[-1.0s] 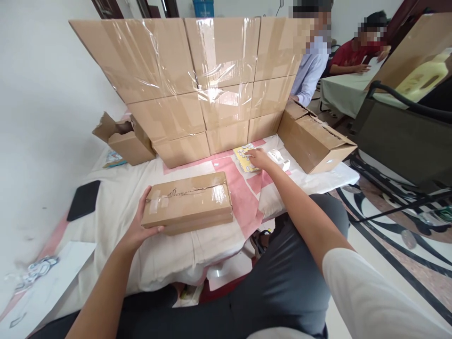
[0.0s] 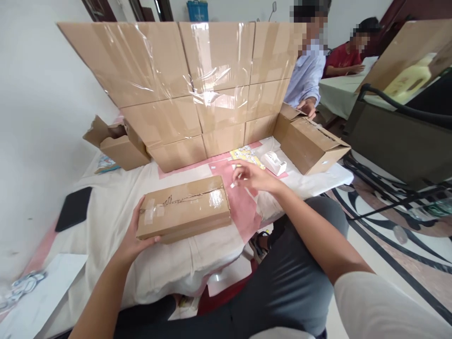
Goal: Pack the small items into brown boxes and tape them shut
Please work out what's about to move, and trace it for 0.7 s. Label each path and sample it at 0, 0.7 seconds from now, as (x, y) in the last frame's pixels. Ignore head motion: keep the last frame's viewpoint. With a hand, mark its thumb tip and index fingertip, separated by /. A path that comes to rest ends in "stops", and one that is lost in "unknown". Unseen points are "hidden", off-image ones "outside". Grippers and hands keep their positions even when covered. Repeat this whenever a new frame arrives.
right hand: (236, 183)/(225, 164) (232, 195)/(216, 172)

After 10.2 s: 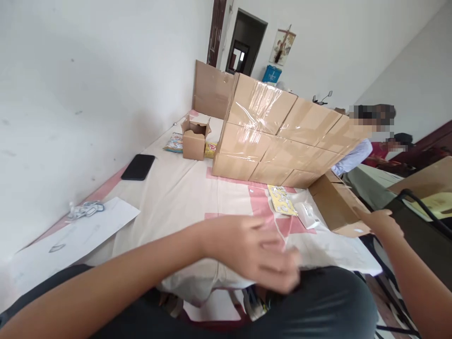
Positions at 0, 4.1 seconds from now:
brown box with white label: (343, 205) (351, 213)
left hand: (278, 270)/(281, 281) (131, 206)/(126, 194)
right hand: (349, 200)/(377, 201) (283, 272)/(275, 272)

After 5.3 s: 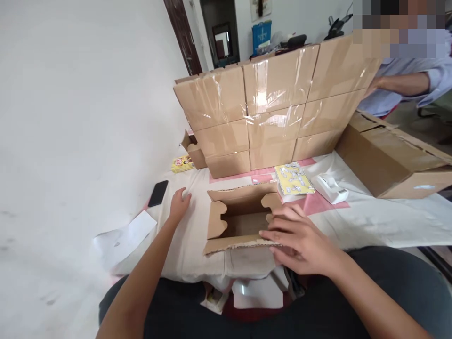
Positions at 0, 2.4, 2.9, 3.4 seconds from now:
small brown box with ragged flaps: (244, 219) (268, 238) (261, 242) (252, 239)
right hand: (274, 244)/(263, 237) (280, 276)/(295, 259) (273, 271)/(266, 236) (269, 225)/(285, 184)

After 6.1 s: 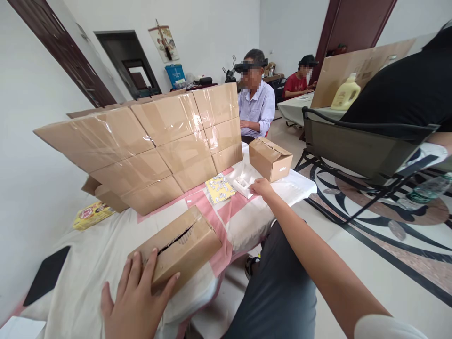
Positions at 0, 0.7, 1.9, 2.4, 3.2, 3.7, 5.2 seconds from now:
small brown box with ragged flaps: (177, 250) (178, 247) (169, 232) (175, 235) (173, 235) (175, 234) (176, 231)
piece of clear tape: hidden (248, 190) (203, 210) (138, 232) (140, 236) (149, 227) (149, 235)
left hand: (166, 274)/(152, 249) (169, 270)/(154, 249) (203, 207)/(206, 211) (136, 235)/(136, 241) (153, 235)/(145, 218) (152, 223)/(137, 211) (126, 272)/(121, 263)
right hand: (247, 182)/(250, 182) (251, 194)/(257, 194) (204, 212)/(210, 218) (181, 223)/(177, 208) (176, 225)/(171, 211) (178, 219)/(174, 209) (225, 177)/(221, 176)

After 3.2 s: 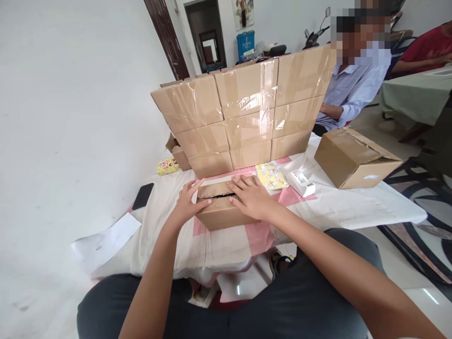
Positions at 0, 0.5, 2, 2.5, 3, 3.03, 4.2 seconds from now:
piece of clear tape: hidden hidden (280, 164) (269, 164) (259, 173) (260, 172) (257, 197)
left hand: (210, 199)/(206, 183) (211, 189)/(200, 175) (187, 218)/(183, 209) (189, 219)/(187, 210) (192, 219)/(189, 211) (192, 219)/(189, 211) (241, 214)/(238, 188)
right hand: (230, 198)/(227, 184) (233, 194)/(230, 184) (281, 167)/(276, 164) (268, 168)/(268, 162) (258, 174)/(260, 174) (259, 174)/(260, 174) (254, 197)/(261, 192)

